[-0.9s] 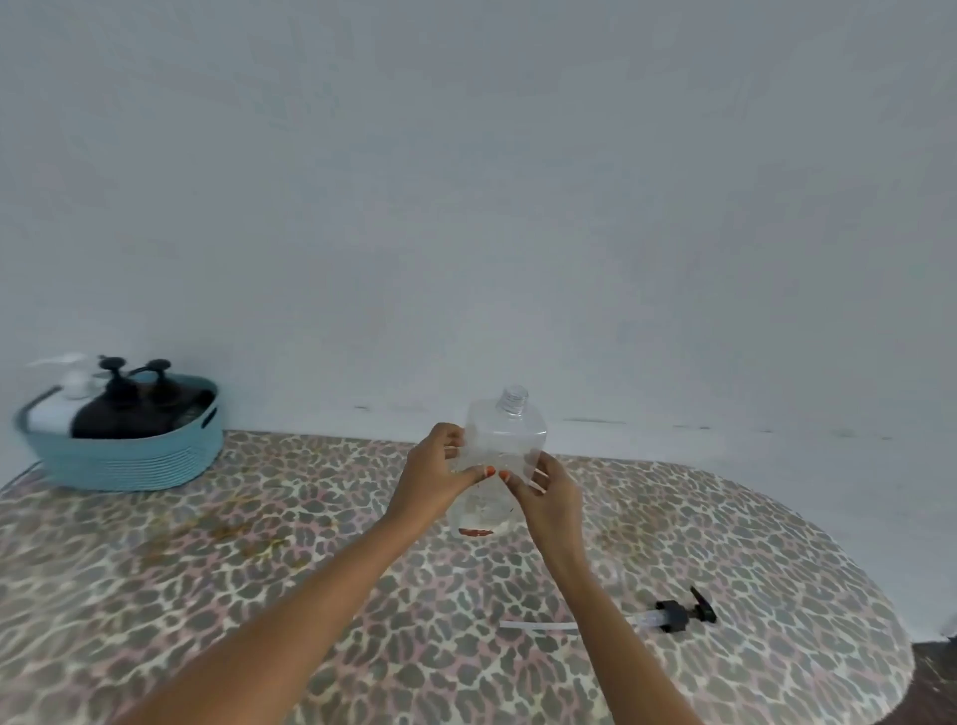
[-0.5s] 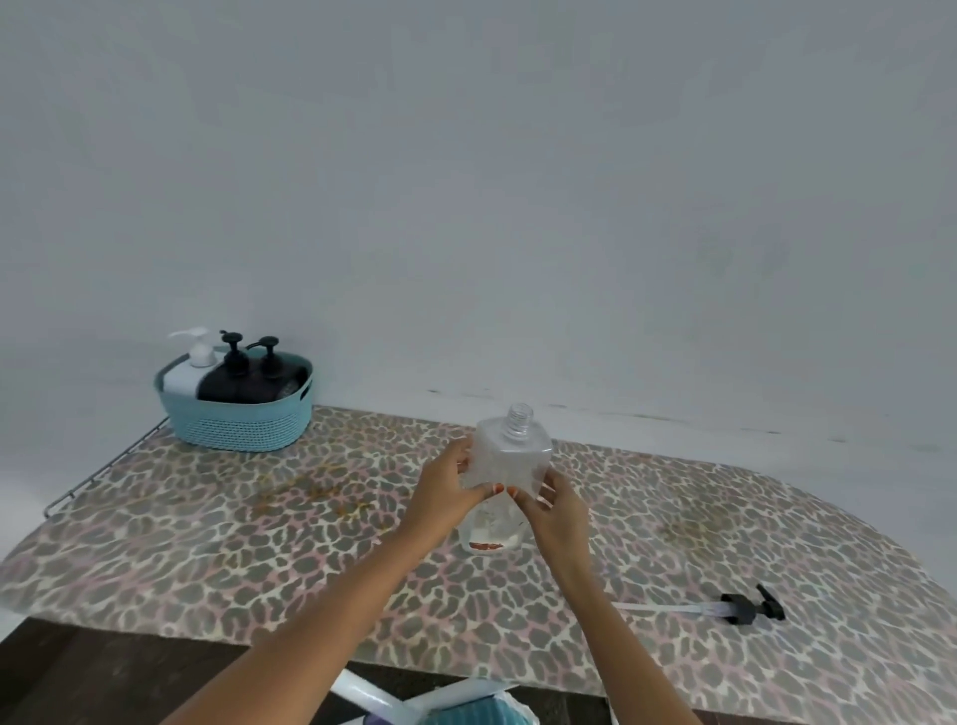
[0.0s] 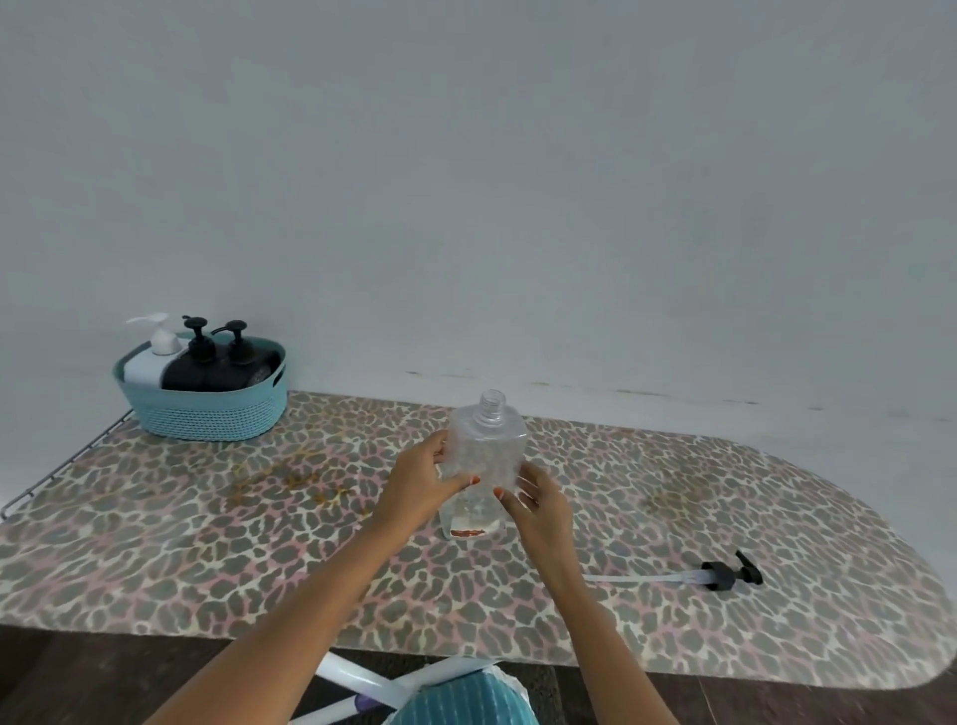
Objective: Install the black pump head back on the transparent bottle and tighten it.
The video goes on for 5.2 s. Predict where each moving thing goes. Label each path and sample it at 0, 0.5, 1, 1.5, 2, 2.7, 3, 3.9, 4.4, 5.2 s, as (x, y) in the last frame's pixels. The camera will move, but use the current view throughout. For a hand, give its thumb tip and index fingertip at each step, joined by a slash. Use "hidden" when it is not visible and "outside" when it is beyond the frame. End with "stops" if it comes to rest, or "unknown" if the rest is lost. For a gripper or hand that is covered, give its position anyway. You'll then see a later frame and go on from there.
black pump head with tube: (719, 576) (719, 576) (724, 577) (717, 388) (612, 214) (501, 372) (494, 394) stops
right hand: (498, 489)/(520, 460) (705, 578)/(700, 595) (703, 549)/(708, 592) (696, 381)/(719, 374) (593, 217)/(602, 200) (486, 378)/(500, 357) (479, 403)/(495, 380) (465, 398)/(497, 377) (462, 406)/(501, 377) (484, 412)/(487, 372)

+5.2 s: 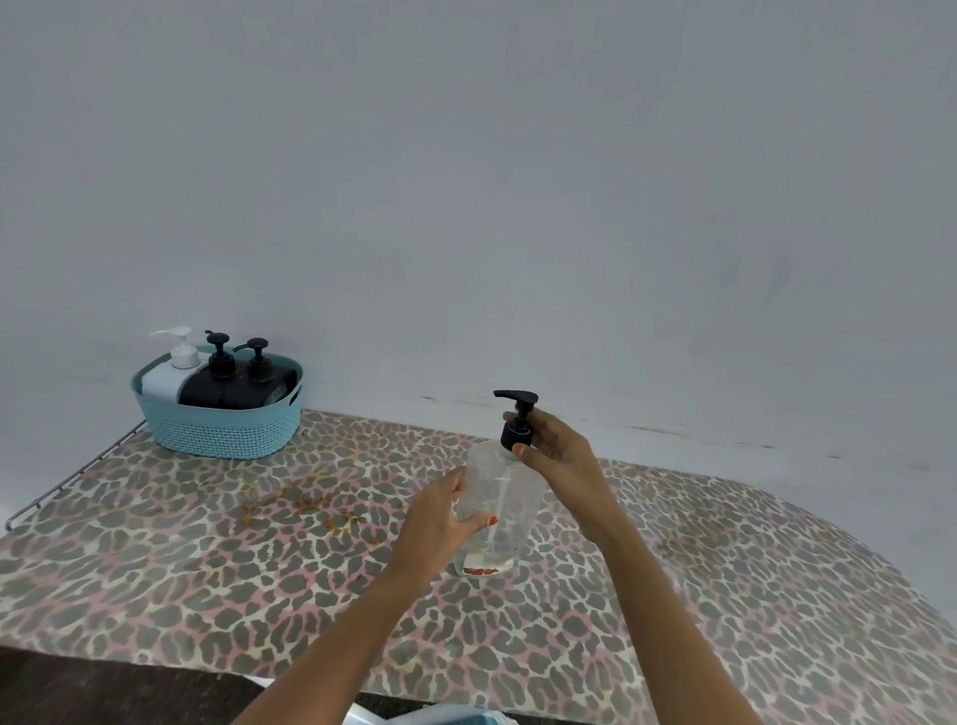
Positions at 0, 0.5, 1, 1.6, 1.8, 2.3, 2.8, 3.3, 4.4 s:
transparent plastic bottle: (499, 507) (499, 507) (500, 508) (499, 508) (500, 508) (499, 508) (500, 509) (496, 509) (691, 446)
black pump head with tube: (517, 432) (518, 433) (518, 432) (518, 432) (517, 432) (517, 434) (516, 436) (512, 435) (707, 388)
left hand: (499, 514)/(480, 470) (499, 515)/(480, 471) (499, 514)/(482, 471) (499, 514)/(482, 473) (500, 514)/(483, 473) (500, 514)/(482, 471) (499, 516)/(482, 471) (500, 515)/(479, 466) (677, 482)/(654, 448)
right hand: (508, 448)/(512, 408) (507, 450)/(507, 411) (500, 443)/(512, 401) (500, 444)/(502, 405) (505, 446)/(508, 420) (513, 451)/(509, 415) (501, 451)/(507, 422) (526, 466)/(547, 437) (689, 489)/(697, 468)

